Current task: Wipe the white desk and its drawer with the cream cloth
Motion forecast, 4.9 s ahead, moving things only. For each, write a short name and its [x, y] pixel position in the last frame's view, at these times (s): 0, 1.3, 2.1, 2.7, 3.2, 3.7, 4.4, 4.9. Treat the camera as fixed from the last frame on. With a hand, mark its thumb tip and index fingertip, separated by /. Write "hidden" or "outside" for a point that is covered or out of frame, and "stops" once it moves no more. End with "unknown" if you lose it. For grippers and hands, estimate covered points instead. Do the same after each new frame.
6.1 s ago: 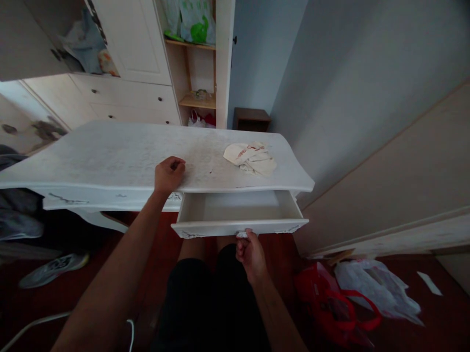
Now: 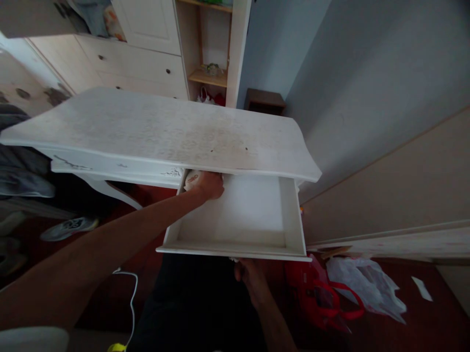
cream cloth: [197, 181] [185, 197] [196, 253] [261, 258] [270, 191] [251, 193] [265, 189] [264, 225]
left hand: [220, 186]/[221, 183] [180, 178]/[185, 163] [209, 289]/[228, 238] [288, 269]/[302, 254] [306, 201]/[307, 199] [268, 200]/[279, 186] [276, 182]/[272, 175] [274, 226]/[282, 218]

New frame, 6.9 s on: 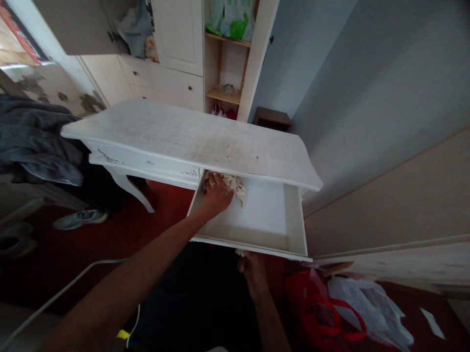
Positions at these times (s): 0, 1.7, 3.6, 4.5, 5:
cream cloth: [228, 187] [257, 231] [211, 201] [192, 198] [182, 197]
white desk drawer: [251, 216] [241, 210] hidden [249, 193] [248, 186]
left hand: [232, 191]/[219, 176] [276, 248]/[278, 242] [195, 199]/[209, 182] unknown

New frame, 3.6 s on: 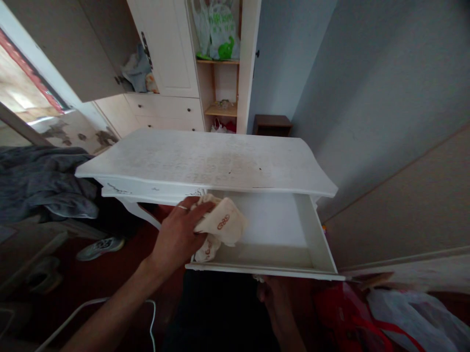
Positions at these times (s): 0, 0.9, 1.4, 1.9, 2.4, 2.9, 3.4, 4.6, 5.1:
cream cloth: [217, 226] [198, 225] [188, 224] [220, 215] [256, 205] [258, 204] [275, 206] hidden [209, 205]
white desk drawer: hidden [258, 208] [256, 200] stops

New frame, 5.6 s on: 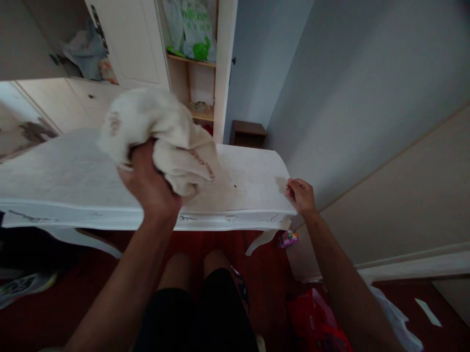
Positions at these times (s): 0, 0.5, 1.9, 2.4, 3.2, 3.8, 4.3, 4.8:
cream cloth: [162, 135] [236, 178] [228, 179] stops
left hand: [150, 143]/[142, 129] [234, 186]/[229, 175] [178, 178]/[174, 185] [176, 178]/[173, 186] [174, 177]/[172, 186] stops
right hand: [287, 179]/[288, 188] [289, 179]/[288, 187] [300, 181]/[296, 188] [284, 189]/[284, 198] [282, 192]/[282, 199] [227, 229]/[229, 228] [227, 216]/[230, 228] [240, 216]/[238, 230]

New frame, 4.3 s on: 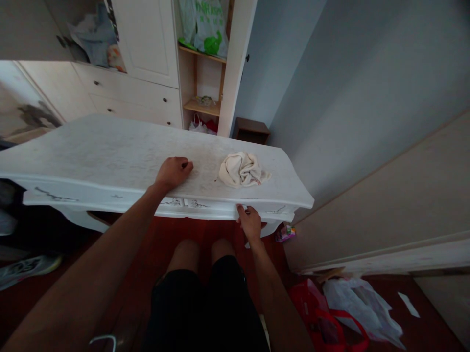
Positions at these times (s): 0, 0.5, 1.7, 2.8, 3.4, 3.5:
cream cloth: [242, 169] [242, 169] [240, 168] [247, 169] [204, 223] [198, 221]
left hand: [191, 164]/[188, 173] [191, 165]/[186, 174] [192, 177]/[186, 192] [252, 185]/[242, 156] [189, 224]/[188, 211] [190, 221]/[189, 211]
right hand: [239, 204]/[241, 215] [253, 202]/[250, 216] [246, 169]/[247, 164] [247, 179]/[247, 161] [260, 160]/[258, 166] [259, 162]/[258, 167]

